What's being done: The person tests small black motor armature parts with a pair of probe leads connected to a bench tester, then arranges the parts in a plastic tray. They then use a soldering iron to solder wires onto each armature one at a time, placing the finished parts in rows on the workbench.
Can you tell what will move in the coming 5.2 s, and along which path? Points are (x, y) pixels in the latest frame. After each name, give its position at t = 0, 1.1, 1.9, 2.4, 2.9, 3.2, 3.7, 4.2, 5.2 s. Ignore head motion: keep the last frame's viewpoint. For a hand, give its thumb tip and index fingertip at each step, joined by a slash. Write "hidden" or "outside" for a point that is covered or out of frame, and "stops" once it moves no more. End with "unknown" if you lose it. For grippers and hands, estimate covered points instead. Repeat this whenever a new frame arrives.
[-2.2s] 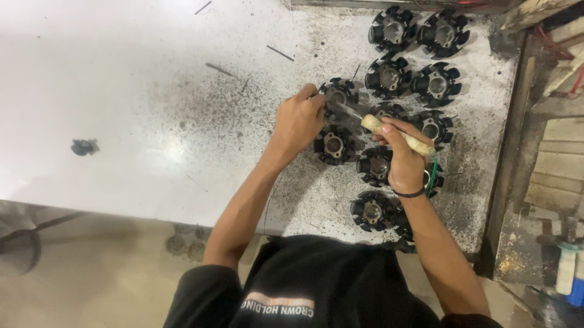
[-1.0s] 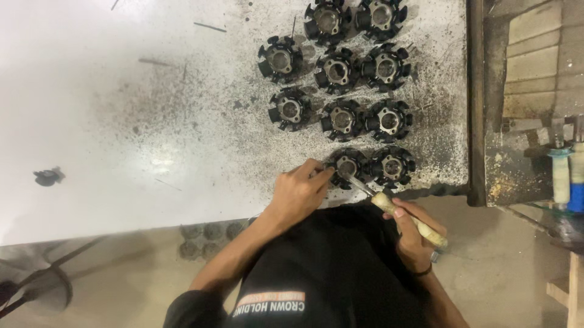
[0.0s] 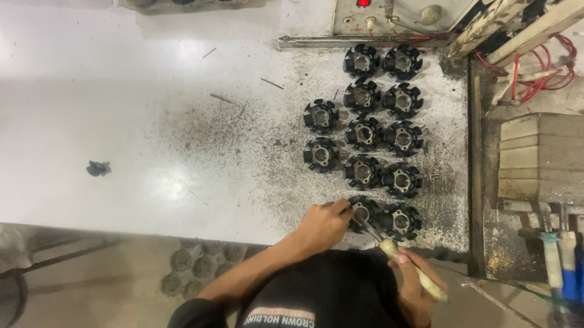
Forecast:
soldering iron with cream handle: (400, 257) (405, 215) (401, 208) (402, 208) (403, 208) (410, 208) (405, 166) (407, 161) (410, 160)
left hand: (345, 222)/(350, 213) (338, 181)/(349, 171) (347, 183)/(349, 179) (346, 181)/(350, 176) (344, 180)/(347, 176) (348, 177)/(349, 171) (346, 138)/(358, 124) (347, 147)/(350, 144) (350, 140)/(350, 135)
right hand: (406, 255)/(403, 248) (411, 214)/(408, 207) (409, 207)/(406, 202) (406, 208)/(404, 202) (408, 207)/(406, 200) (421, 205)/(417, 199) (409, 162)/(406, 158) (413, 159)/(407, 155) (420, 156)/(417, 152)

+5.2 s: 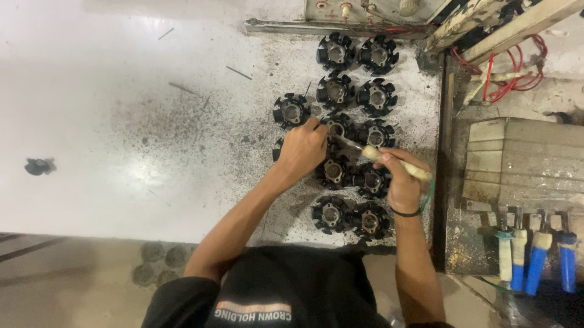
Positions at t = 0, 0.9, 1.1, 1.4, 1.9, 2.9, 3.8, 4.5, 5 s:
soldering iron with cream handle: (381, 158) (375, 118) (376, 116) (376, 112) (378, 113) (373, 74) (375, 74) (388, 69) (405, 86)
left hand: (322, 135)/(323, 130) (317, 94)/(320, 93) (319, 94)/(321, 92) (320, 95)/(324, 93) (317, 97)/(322, 94) (323, 29)/(334, 17) (319, 54)/(320, 52) (319, 49)/(318, 49) (374, 37)/(376, 27)
right hand: (390, 154)/(388, 150) (381, 115)/(377, 109) (382, 113)/(379, 108) (381, 111)/(377, 107) (384, 111)/(379, 106) (378, 70)/(375, 64) (380, 68)/(377, 64) (395, 68)/(392, 63) (413, 84)/(411, 79)

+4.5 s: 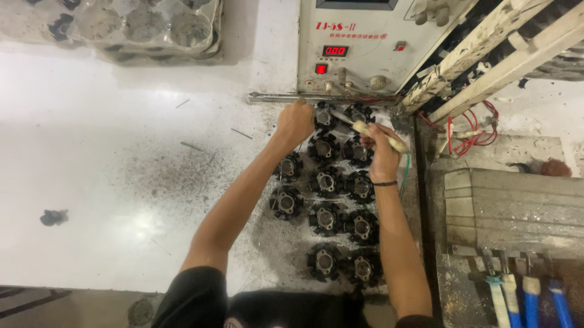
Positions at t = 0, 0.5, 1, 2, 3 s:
soldering iron with cream handle: (369, 131) (385, 145) (384, 150) (385, 148) (386, 184)
left hand: (310, 115)/(310, 116) (354, 107)/(356, 99) (343, 118)/(347, 117) (347, 116)/(346, 116) (345, 151)/(346, 146)
right hand: (374, 130)/(372, 126) (392, 142)/(390, 139) (392, 146)/(388, 145) (392, 145)/(387, 143) (391, 183)/(391, 178)

